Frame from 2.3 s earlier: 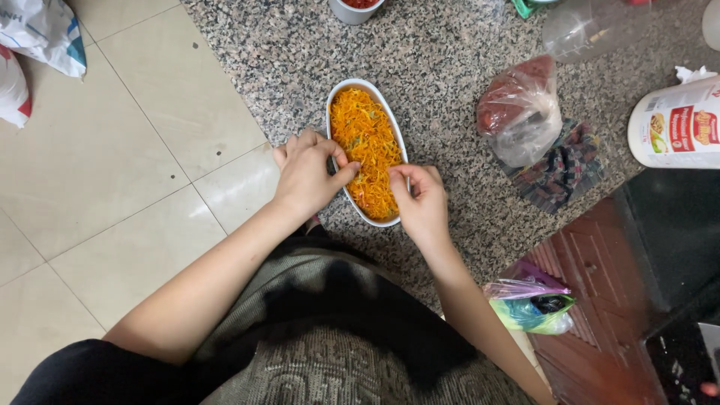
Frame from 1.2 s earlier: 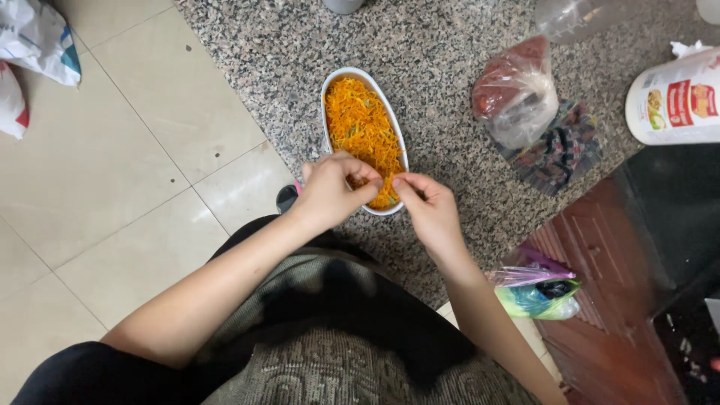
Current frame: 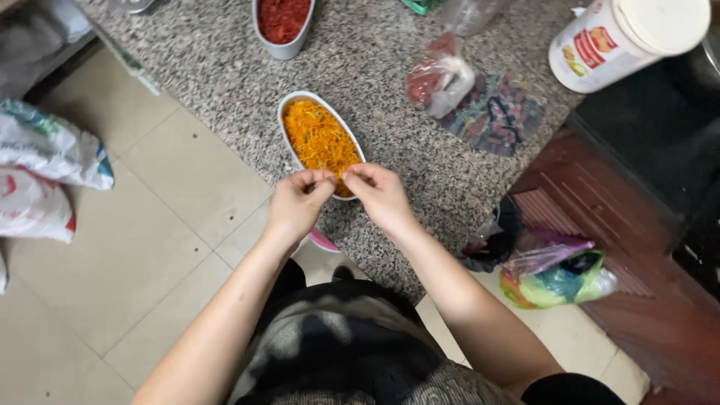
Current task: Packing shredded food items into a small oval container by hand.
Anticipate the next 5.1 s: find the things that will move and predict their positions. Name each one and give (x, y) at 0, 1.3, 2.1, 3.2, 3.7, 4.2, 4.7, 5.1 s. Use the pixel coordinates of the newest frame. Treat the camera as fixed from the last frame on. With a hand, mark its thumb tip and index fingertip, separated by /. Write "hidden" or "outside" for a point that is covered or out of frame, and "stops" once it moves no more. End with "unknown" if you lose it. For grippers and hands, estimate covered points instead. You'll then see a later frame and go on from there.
orange food shred: (340, 178) (337, 137) hidden hidden hidden hidden hidden hidden
left hand: (331, 182)/(334, 182) (327, 144)/(324, 140) (333, 143)/(329, 141) (305, 161)/(302, 147) (298, 178)/(297, 164) stops
right hand: (348, 176)/(344, 173) (344, 142)/(345, 137) (356, 155)/(364, 143) (365, 168)/(366, 160) (343, 177)/(351, 170) (363, 165)/(364, 160) (353, 166)/(354, 160) (333, 169)/(339, 163)

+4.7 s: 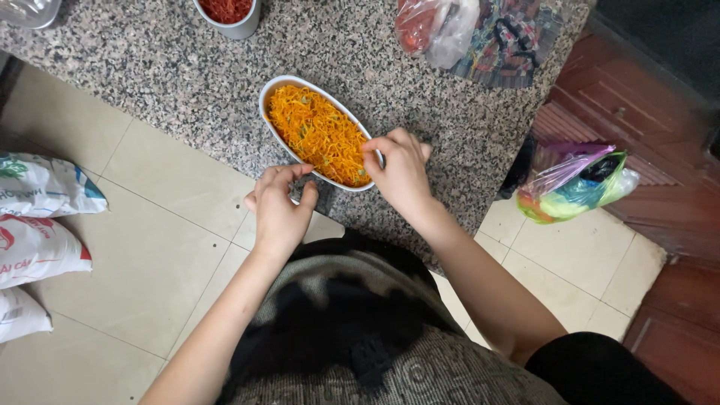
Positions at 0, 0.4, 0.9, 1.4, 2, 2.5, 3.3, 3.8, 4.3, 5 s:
left hand: (312, 187)/(309, 173) (313, 187)/(308, 172) (313, 186)/(309, 172) (312, 186)/(308, 170) (337, 171)/(331, 162) (339, 175)/(333, 166) (343, 178)/(334, 169) (347, 177)/(339, 168) (313, 154)/(314, 148) (312, 145)/(299, 136)
right hand: (367, 158)/(366, 151) (344, 165)/(350, 156) (374, 168)/(376, 164) (363, 170)/(364, 164) (350, 169)/(353, 159) (346, 171)/(349, 160) (351, 172)/(354, 162) (360, 166)/(357, 162) (377, 154)/(370, 155) (370, 166)/(370, 158)

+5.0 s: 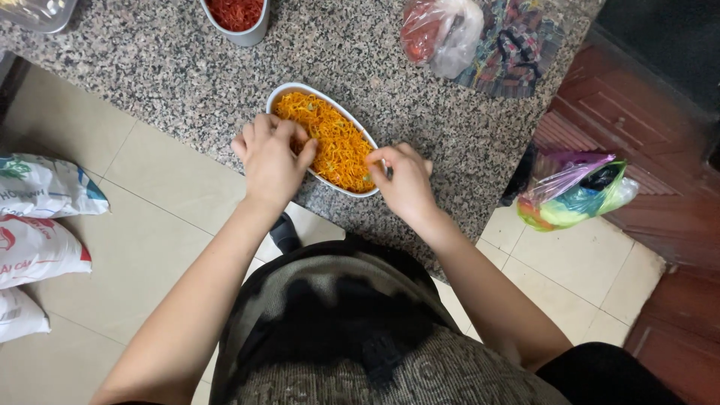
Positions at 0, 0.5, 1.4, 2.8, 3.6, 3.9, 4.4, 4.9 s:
left hand: (314, 148)/(301, 139) (316, 179)/(311, 174) (333, 184)/(332, 173) (346, 169)/(342, 159) (352, 172)/(347, 164) (353, 173)/(347, 169) (347, 169)/(345, 165) (345, 171)/(344, 167)
right hand: (369, 171)/(369, 162) (357, 179)/(364, 172) (361, 173)/(363, 163) (363, 163)/(366, 153) (365, 163)/(366, 154) (365, 163)/(364, 157) (363, 168)/(361, 160) (382, 154)/(376, 152)

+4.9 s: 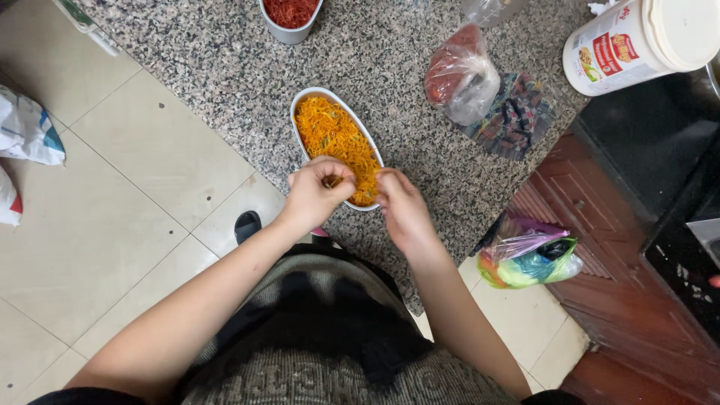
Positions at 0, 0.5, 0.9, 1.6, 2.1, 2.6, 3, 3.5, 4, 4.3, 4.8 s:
orange food shred: (364, 177) (358, 189) (358, 181) (357, 175) (355, 161) hidden hidden hidden hidden hidden hidden
left hand: (350, 183)/(348, 180) (355, 191)/(349, 188) (350, 182)/(351, 182) (345, 176)/(351, 175) (341, 159)/(347, 164) (336, 155)/(336, 151) (335, 160)/(331, 157) (322, 187)/(328, 174) stops
right hand: (383, 176)/(377, 173) (363, 194)/(364, 186) (368, 180)/(364, 187) (359, 184)/(364, 175) (369, 169)/(370, 165) (377, 180)/(380, 166) (368, 190)/(376, 185) (369, 173)/(349, 166) (380, 161)/(368, 152) (361, 160)/(346, 139) (347, 166)/(352, 159)

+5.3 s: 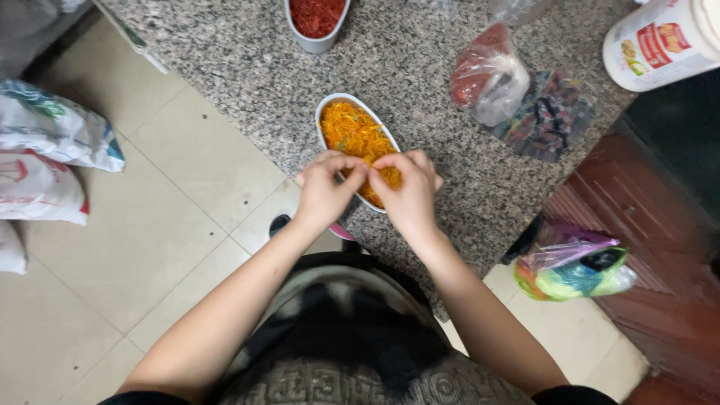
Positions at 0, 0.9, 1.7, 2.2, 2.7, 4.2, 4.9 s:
orange food shred: (369, 163) (382, 140) (383, 157) (370, 140) hidden hidden hidden
left hand: (363, 172)/(359, 167) (374, 155)/(370, 146) (378, 162)/(377, 157) (348, 148)/(349, 143) (354, 174)/(357, 158) (334, 195)/(339, 185) (339, 198)/(342, 188)
right hand: (372, 174)/(379, 169) (403, 165)/(407, 159) (386, 167)/(390, 161) (401, 172)/(403, 166) (385, 196)/(393, 193) (384, 193)/(390, 187) (363, 188)/(375, 178)

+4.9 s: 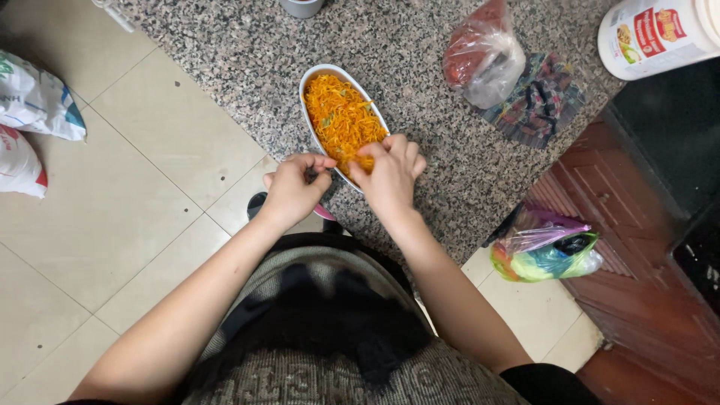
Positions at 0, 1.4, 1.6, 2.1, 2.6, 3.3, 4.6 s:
left hand: (327, 177)/(330, 167) (317, 179)/(322, 167) (318, 179)/(322, 168) (318, 178)/(321, 169) (319, 180)/(322, 170) (346, 163)/(343, 158) (357, 166)/(350, 157)
right hand: (352, 167)/(363, 156) (378, 161)/(372, 156) (380, 154)/(379, 146) (372, 159)/(380, 154) (357, 157)/(361, 151) (362, 165)/(365, 155) (365, 162)/(371, 156)

